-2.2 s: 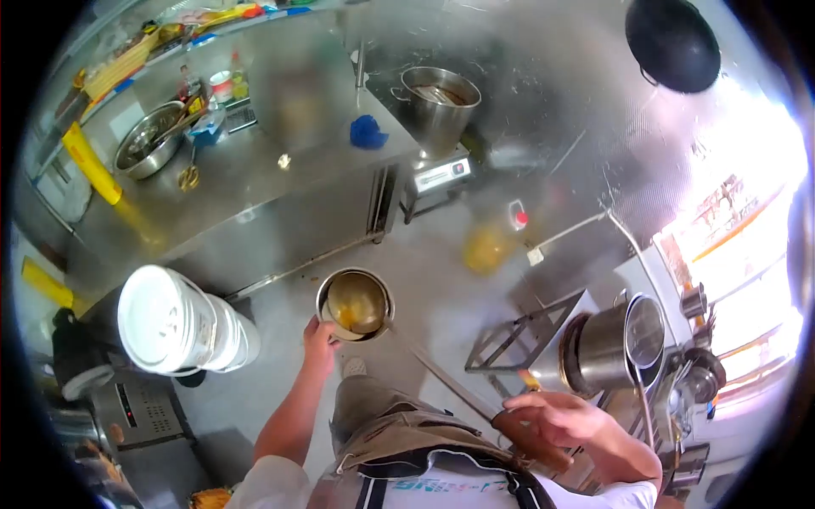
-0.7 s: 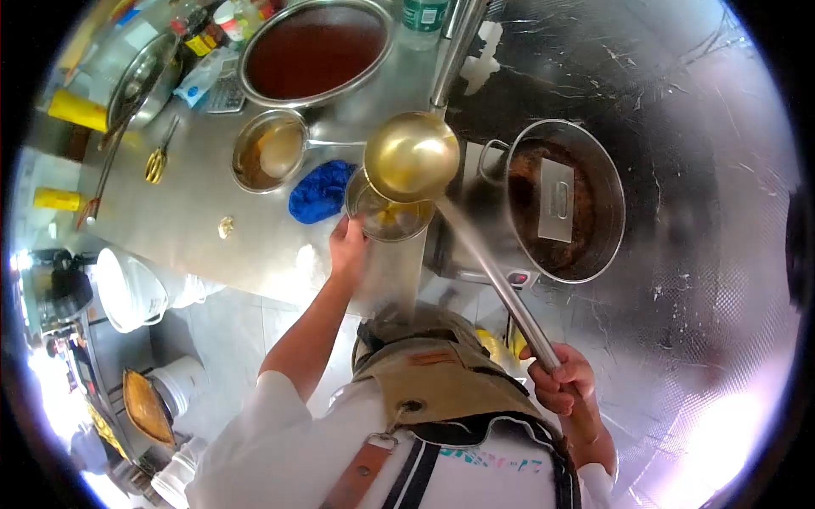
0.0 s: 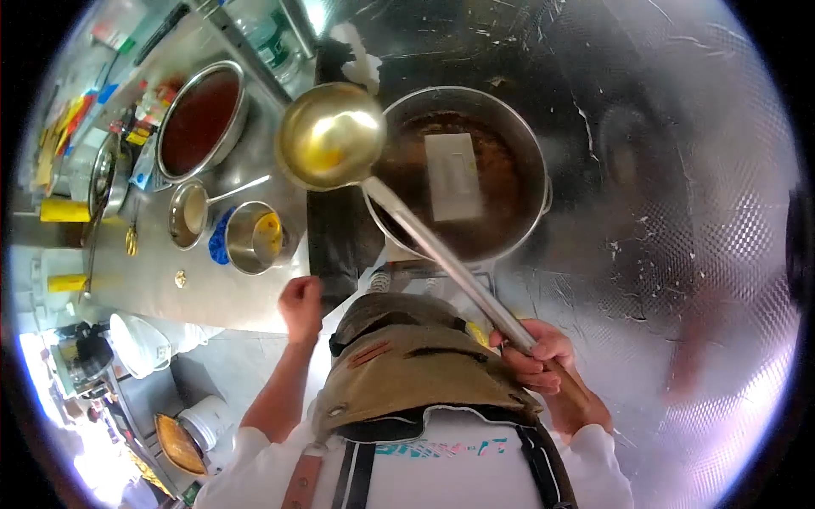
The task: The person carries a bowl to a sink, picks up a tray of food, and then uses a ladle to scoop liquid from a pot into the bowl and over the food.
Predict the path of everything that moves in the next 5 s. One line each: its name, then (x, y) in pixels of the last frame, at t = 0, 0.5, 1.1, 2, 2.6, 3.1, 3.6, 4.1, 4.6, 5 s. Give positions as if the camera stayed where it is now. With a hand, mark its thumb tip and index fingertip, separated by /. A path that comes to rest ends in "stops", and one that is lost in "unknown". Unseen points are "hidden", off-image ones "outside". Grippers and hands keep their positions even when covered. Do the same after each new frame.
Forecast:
long steel ladle with wooden handle: (418, 232) (553, 191) (565, 188) (566, 197) (568, 199) (568, 194) (565, 196) (532, 189) (479, 218) (459, 238)
left hand: (313, 282)/(315, 282) (469, 182)/(464, 185) (475, 173)/(466, 171) (459, 169)/(449, 172) (459, 165)/(453, 166) (464, 171)/(458, 171) (470, 171)/(467, 172) (467, 217)/(463, 222) (277, 258)/(288, 268) (251, 271)/(259, 279)
right hand: (542, 350)/(497, 341) (598, 298)/(568, 279) (600, 288)/(571, 269) (601, 293)/(573, 274) (599, 292)/(573, 274) (598, 289)/(572, 269) (596, 294)/(571, 272) (588, 296)/(556, 280) (545, 296)/(518, 289) (515, 296)/(497, 295)

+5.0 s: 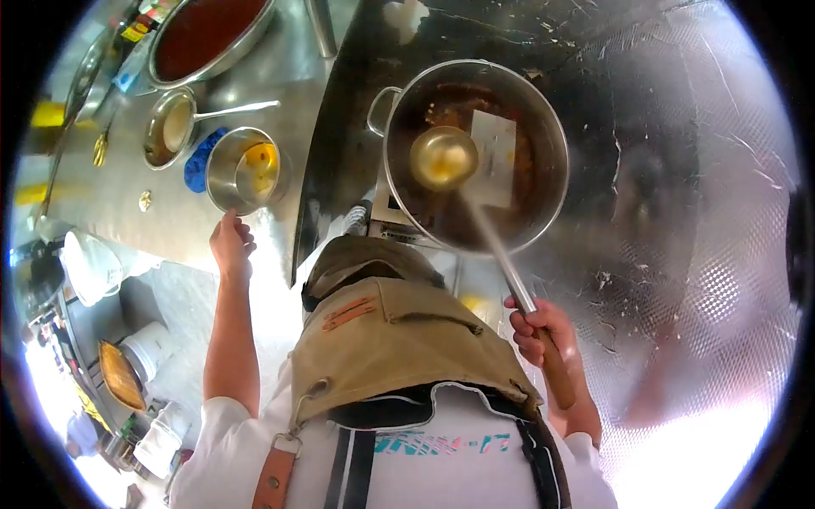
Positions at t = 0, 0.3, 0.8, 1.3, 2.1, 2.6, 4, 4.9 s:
deep stainless steel bowl: (246, 171) (246, 169) (245, 173) (290, 183) (306, 191) (309, 190) (315, 193) (315, 193)
left hand: (233, 212)/(241, 224) (247, 215)/(247, 213) (232, 209)/(243, 194) (254, 215)/(269, 192) (270, 220)/(276, 201) (272, 219)/(278, 204) (280, 221)/(282, 211) (279, 220)/(281, 212)
right hand: (533, 315)/(513, 307) (523, 314)/(503, 306) (514, 299)/(493, 296) (511, 294)/(489, 289) (508, 288)/(488, 287) stops

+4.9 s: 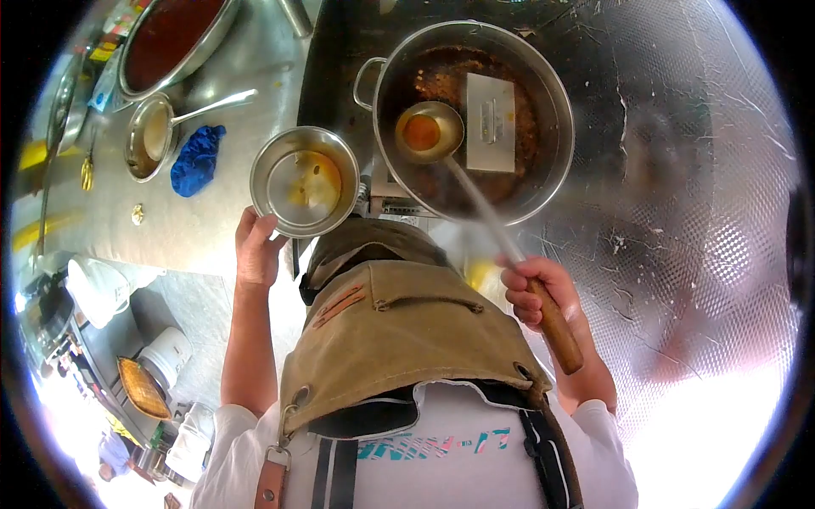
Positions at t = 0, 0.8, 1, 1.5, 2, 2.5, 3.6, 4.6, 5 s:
long steel ladle with wooden handle: (483, 206) (482, 208) (480, 208) (479, 209) (480, 209) (480, 208) (584, 232) (523, 210) (535, 208)
deep stainless steel bowl: (304, 181) (304, 182) (303, 183) (303, 182) (304, 181) (311, 182) (470, 115) (427, 88) (407, 110)
left hand: (268, 216)/(271, 207) (269, 218)/(271, 207) (268, 218)/(270, 207) (269, 216)/(270, 206) (269, 215)/(271, 205) (276, 215)/(274, 206) (435, 99)/(391, 97) (377, 99)/(371, 102) (368, 116)/(358, 119)

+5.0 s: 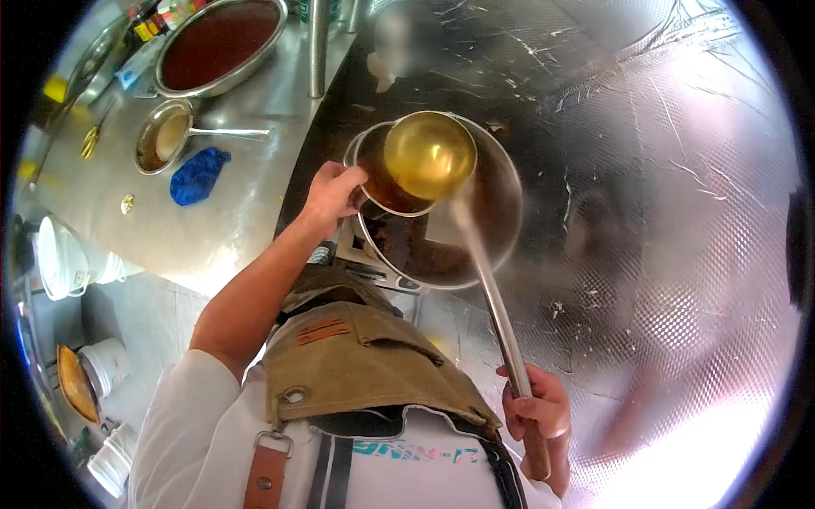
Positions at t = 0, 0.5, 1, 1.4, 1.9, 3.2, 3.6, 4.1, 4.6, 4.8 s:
long steel ladle with wooden handle: (479, 255) (497, 250) (489, 259) (451, 261) (448, 260) (440, 260) stops
deep stainless steel bowl: (392, 176) (382, 193) (361, 196) (320, 196) (311, 203) (315, 222) stops
left hand: (364, 173)/(354, 175) (346, 193)/(345, 199) (319, 205)/(321, 204) (279, 212)/(283, 217) (274, 219)/(269, 227) (277, 234)/(269, 243) stops
right hand: (518, 405)/(502, 375) (556, 376)/(524, 354) (527, 347)/(500, 330) (486, 334)/(465, 323) (474, 324)/(458, 316) (460, 306)/(445, 303) stops

